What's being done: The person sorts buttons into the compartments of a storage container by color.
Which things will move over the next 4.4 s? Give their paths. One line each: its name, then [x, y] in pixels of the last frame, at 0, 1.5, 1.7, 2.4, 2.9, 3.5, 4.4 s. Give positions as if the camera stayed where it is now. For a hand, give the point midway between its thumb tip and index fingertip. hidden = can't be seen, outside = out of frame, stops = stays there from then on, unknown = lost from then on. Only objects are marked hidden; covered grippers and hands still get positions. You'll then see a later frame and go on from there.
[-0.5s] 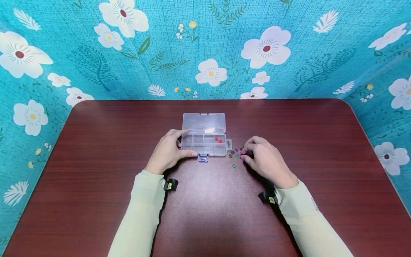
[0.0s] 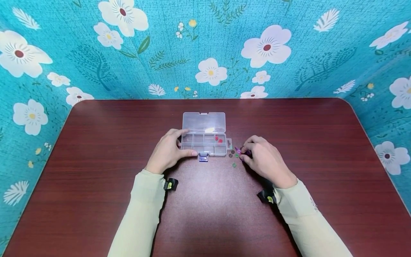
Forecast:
red button: hidden [241, 156] [241, 157] [241, 157] [240, 154] [236, 148] [229, 141]
right hand: [246, 156] [247, 158] [248, 159] [247, 158] [246, 154] [243, 149] [235, 142]

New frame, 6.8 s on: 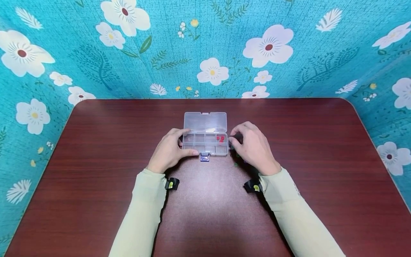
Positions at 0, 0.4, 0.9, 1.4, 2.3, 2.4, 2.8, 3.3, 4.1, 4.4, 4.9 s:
right hand: [235, 138] [240, 139] [247, 142] [249, 149] [250, 161] stops

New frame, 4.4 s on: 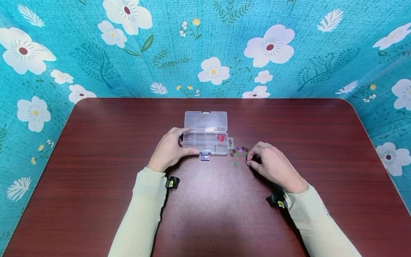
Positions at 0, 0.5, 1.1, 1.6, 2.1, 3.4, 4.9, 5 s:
purple button: [247, 161] [246, 160] [242, 155] [234, 149] [230, 146] [221, 146] [220, 150] [220, 150]
right hand: [253, 162] [252, 161] [248, 156] [241, 150] [236, 147] [226, 147] [239, 142] [240, 143]

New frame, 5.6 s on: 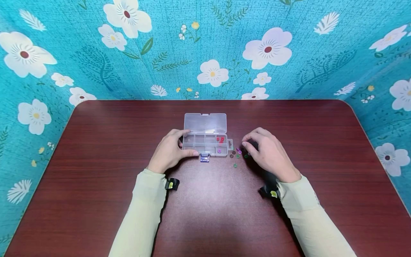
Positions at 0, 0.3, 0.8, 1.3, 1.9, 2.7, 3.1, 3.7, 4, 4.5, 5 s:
purple button: [237, 150] [237, 150] [237, 150] [237, 149] [237, 149] [237, 149] [238, 148] [237, 148] [237, 146] [233, 146] [228, 146]
right hand: [247, 143] [246, 145] [243, 149] [241, 150] [241, 151] [242, 151] [243, 150] [243, 148] [243, 147] [238, 147] [233, 147]

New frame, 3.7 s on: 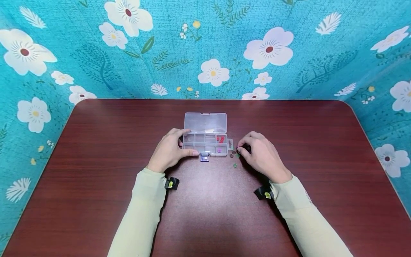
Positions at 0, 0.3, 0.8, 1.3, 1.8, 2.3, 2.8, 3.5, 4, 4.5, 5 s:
purple button: [238, 148] [237, 146] [234, 146] [229, 146] [223, 147] [220, 147] stops
right hand: [243, 148] [243, 147] [238, 147] [233, 147] [227, 147] [224, 148] [224, 148] [229, 147] [237, 147] [246, 147] [252, 147]

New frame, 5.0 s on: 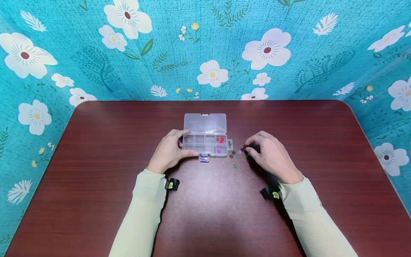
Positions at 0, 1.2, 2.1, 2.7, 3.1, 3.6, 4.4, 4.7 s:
purple button: hidden [249, 154] [249, 153] [249, 153] [249, 155] [249, 155] [245, 150] [242, 149]
right hand: [251, 147] [253, 154] [253, 154] [255, 155] [255, 157] [255, 157] [251, 151] [249, 150]

